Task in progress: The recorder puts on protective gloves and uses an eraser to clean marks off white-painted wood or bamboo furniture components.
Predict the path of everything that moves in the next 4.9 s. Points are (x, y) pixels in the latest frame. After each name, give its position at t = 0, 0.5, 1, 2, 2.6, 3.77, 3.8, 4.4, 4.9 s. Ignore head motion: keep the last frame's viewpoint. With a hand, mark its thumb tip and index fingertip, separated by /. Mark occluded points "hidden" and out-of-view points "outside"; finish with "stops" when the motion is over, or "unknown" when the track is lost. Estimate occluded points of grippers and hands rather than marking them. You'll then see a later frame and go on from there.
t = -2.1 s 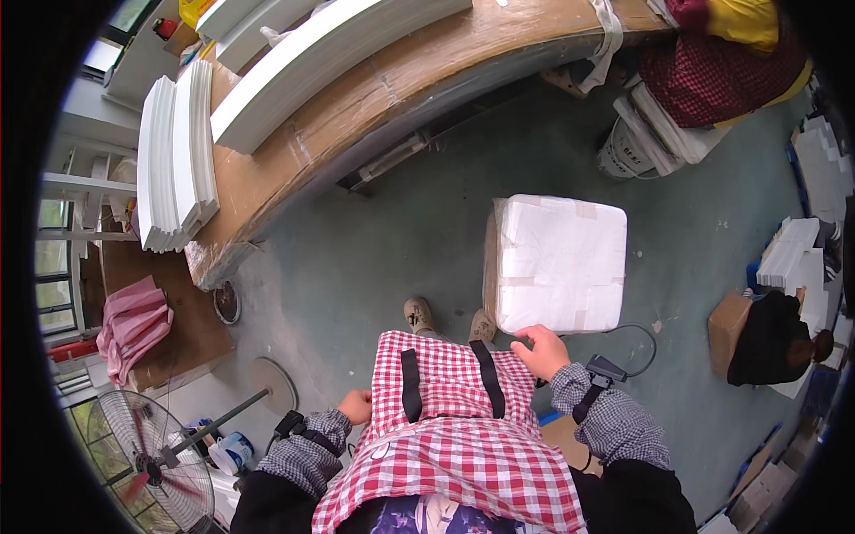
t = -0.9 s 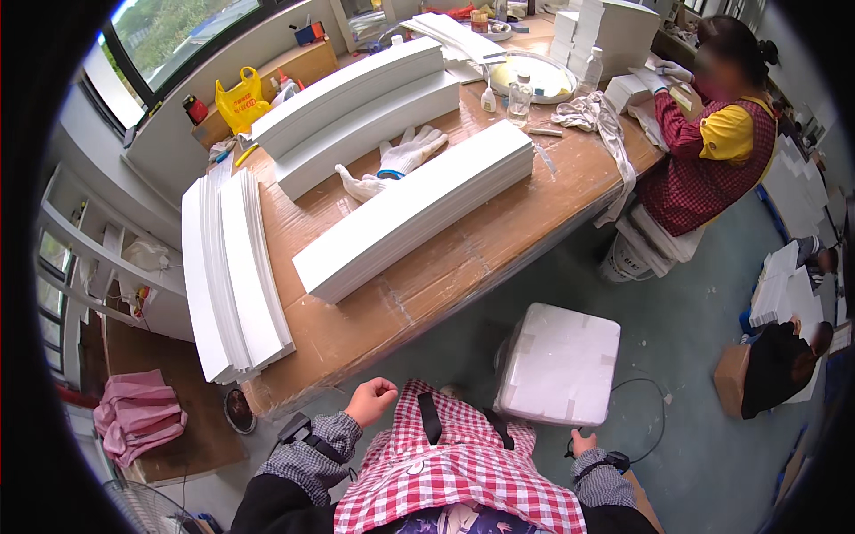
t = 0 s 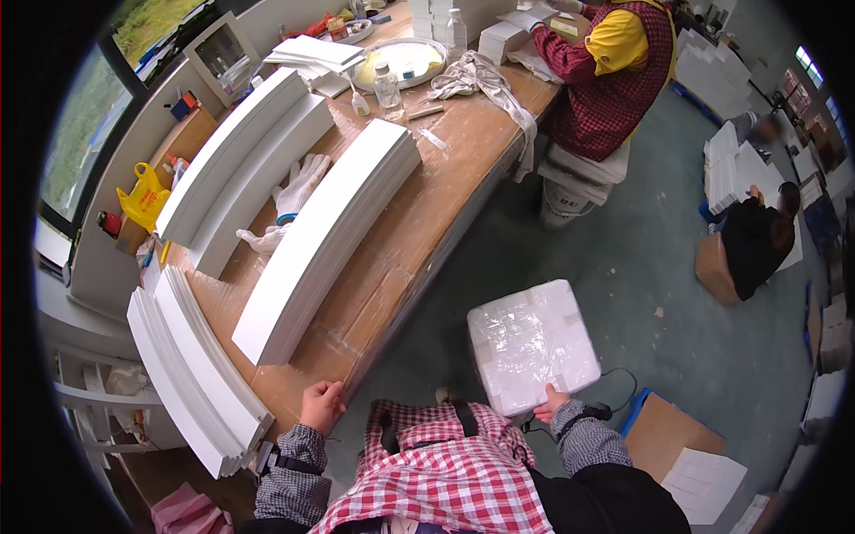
white foam-topped stool: (534, 347) (538, 347) (534, 353) (561, 364) hidden hidden hidden hidden hidden
left hand: (338, 382)/(341, 392) (338, 379)/(344, 392) (340, 380)/(346, 393) (353, 378)/(360, 391) (364, 368)/(375, 380) (354, 409)/(370, 424) (354, 407)/(371, 423) (441, 443)/(446, 444) (440, 433)/(449, 436)
right hand: (547, 382)/(540, 405) (575, 370)/(601, 358) (555, 398)/(588, 392) (541, 408)/(552, 415) (603, 224)/(601, 214) (468, 219)/(475, 205) (467, 218)/(474, 203) (455, 197)/(462, 191) (448, 199)/(460, 195)

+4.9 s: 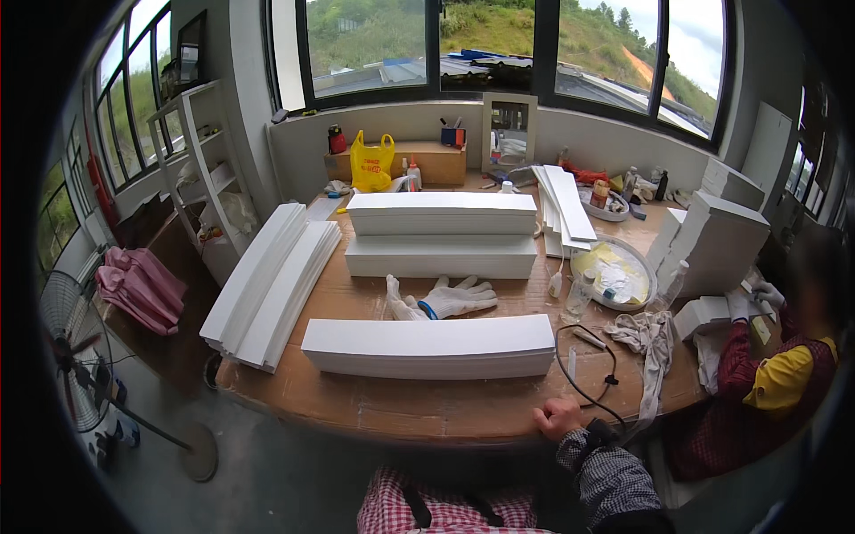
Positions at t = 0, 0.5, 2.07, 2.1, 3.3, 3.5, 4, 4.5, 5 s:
left hand: (339, 505)/(341, 513) (358, 524)/(349, 533) (371, 398)/(361, 401) (372, 398)/(361, 400) (398, 412)/(389, 408) (434, 418)/(425, 411) (402, 301)/(418, 324) (342, 281)/(363, 297) (340, 281)/(340, 287)
right hand: (535, 411)/(546, 416) (533, 405)/(544, 410) (568, 404)/(575, 411) (569, 404)/(576, 411) (571, 406)/(577, 412) (571, 404)/(578, 410) (399, 426)/(373, 385) (342, 377)/(316, 385) (322, 416)/(333, 415)

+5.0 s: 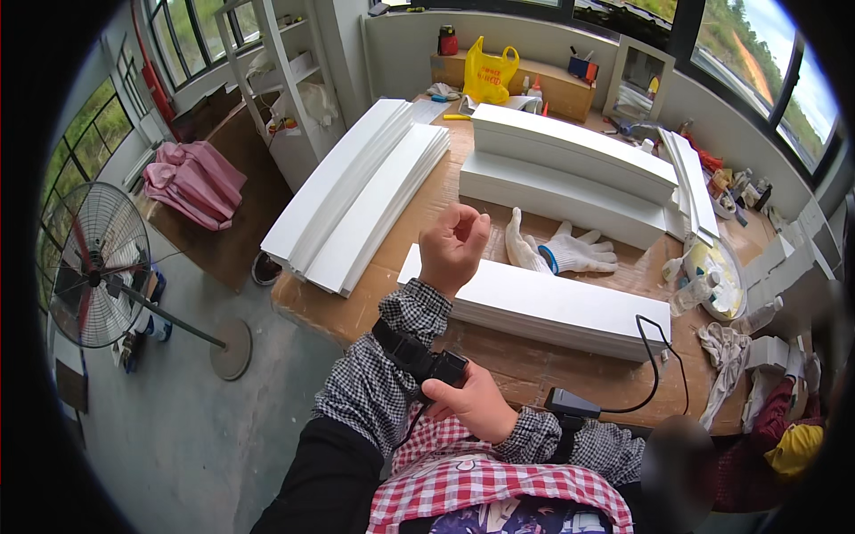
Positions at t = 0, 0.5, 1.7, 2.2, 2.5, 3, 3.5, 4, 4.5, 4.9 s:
left hand: (484, 216)/(479, 223) (576, 367)/(581, 317) (615, 403)/(619, 410) (619, 460)/(600, 444) (606, 437)/(597, 428) (481, 420)/(479, 419) (469, 386)/(471, 384) (382, 289)/(376, 272) (494, 255)/(501, 236) (515, 245)/(515, 241)
right hand: (422, 380)/(426, 371) (462, 357)/(464, 365) (573, 330)/(576, 343) (838, 337)/(814, 328) unknown

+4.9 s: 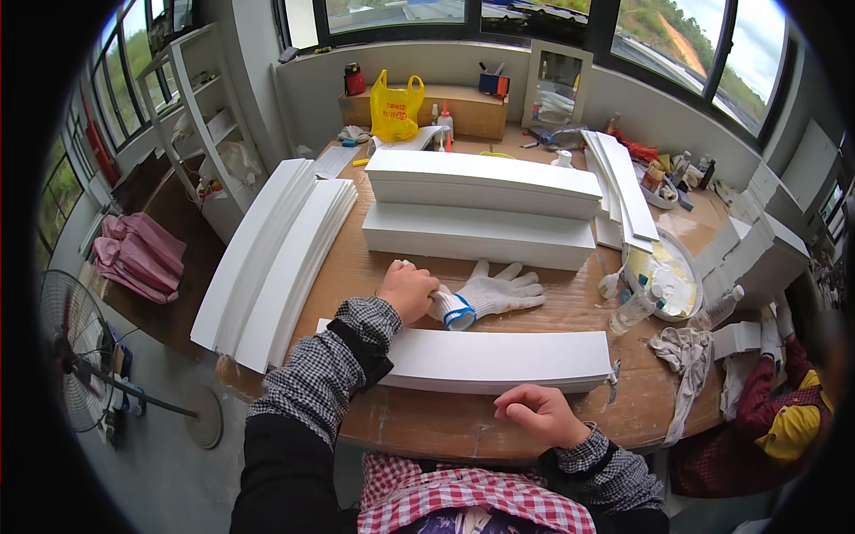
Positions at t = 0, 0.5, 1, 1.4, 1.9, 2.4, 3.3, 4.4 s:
white work glove with blue cuff: (448, 306) (421, 347) (400, 338) (414, 328) (441, 337) (444, 367) (465, 324) hidden
left hand: (429, 297)/(430, 293) (417, 378)/(423, 351) (438, 384)/(419, 368) (438, 373)/(438, 363) (465, 404)/(465, 397) (483, 432)/(480, 425) (484, 398)/(484, 388) (437, 303)/(429, 275)
right hand: (506, 410)/(495, 403) (458, 387)/(447, 387) (453, 384)/(429, 380) (454, 343)/(445, 337) (462, 304)/(410, 314) (425, 355)/(406, 363) (426, 295)/(423, 288) (603, 353)/(581, 356)

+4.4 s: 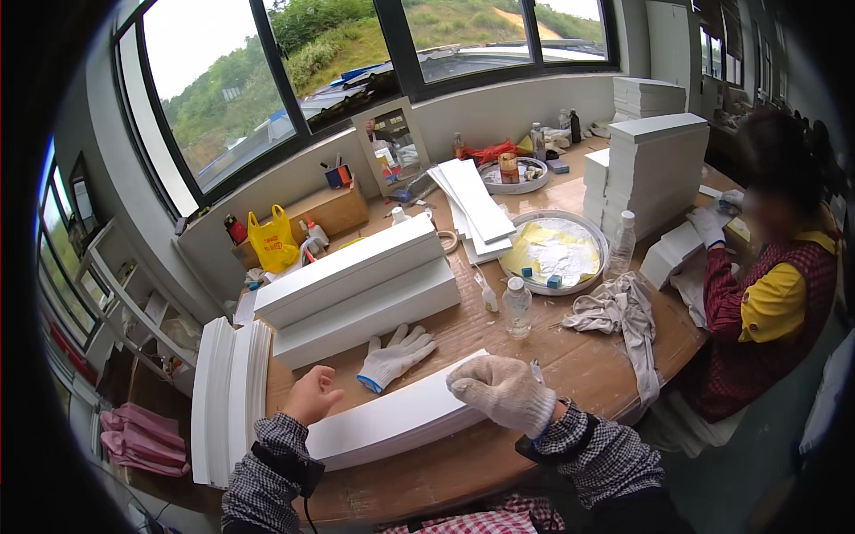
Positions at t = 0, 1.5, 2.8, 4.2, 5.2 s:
white work glove with blue cuff: (395, 358) (437, 474) (416, 453) (370, 490) (347, 491)
left hand: (342, 390)/(329, 371) (441, 473)/(440, 463) (399, 485)/(425, 455) (361, 453)/(412, 456) (338, 465)/(364, 461)
right hand: (456, 377)/(452, 386) (428, 489)/(460, 482) (393, 500)/(411, 495) outside (361, 533)/(376, 524)

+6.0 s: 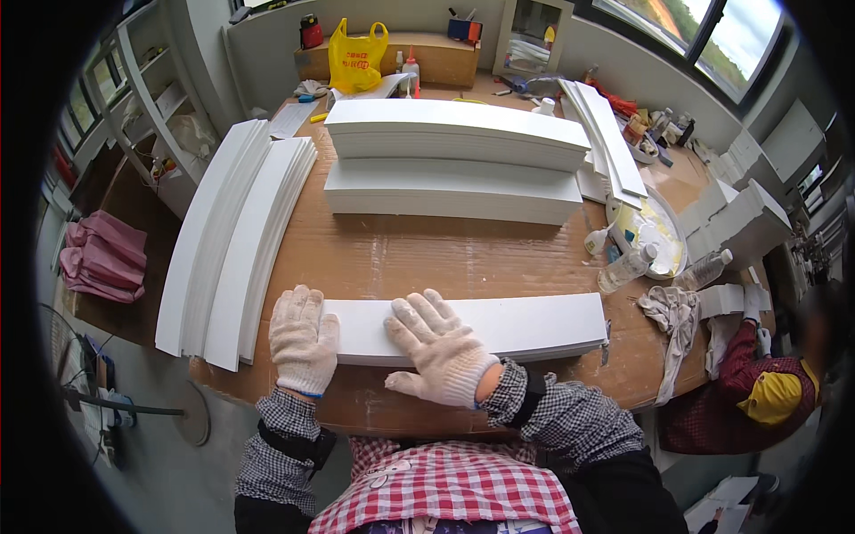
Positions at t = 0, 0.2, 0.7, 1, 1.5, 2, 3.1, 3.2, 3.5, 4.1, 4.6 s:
stack of long white slats: (468, 328) (463, 331) (453, 326) (458, 327) (458, 327) (458, 327) (458, 327) (458, 327) (458, 327) (454, 327) (451, 339)
left hand: (328, 321)/(312, 297) (341, 328)/(315, 295) (412, 356)/(386, 302) (407, 356)/(382, 301) (394, 347)/(374, 290) (393, 347)/(374, 290) (416, 358)/(383, 308) (418, 357)/(386, 305) (419, 352)/(388, 294) (407, 364)/(392, 304) (405, 367)/(392, 313)
right hand: (391, 376)/(395, 315) (587, 314)/(614, 284) (567, 345)/(582, 315) (632, 457)/(649, 451) (548, 487)/(537, 475) (762, 502)/(798, 437) (616, 446)/(624, 448) (616, 439)/(623, 441) (597, 473)/(598, 480) (429, 367)/(440, 307) (607, 329)/(619, 312)

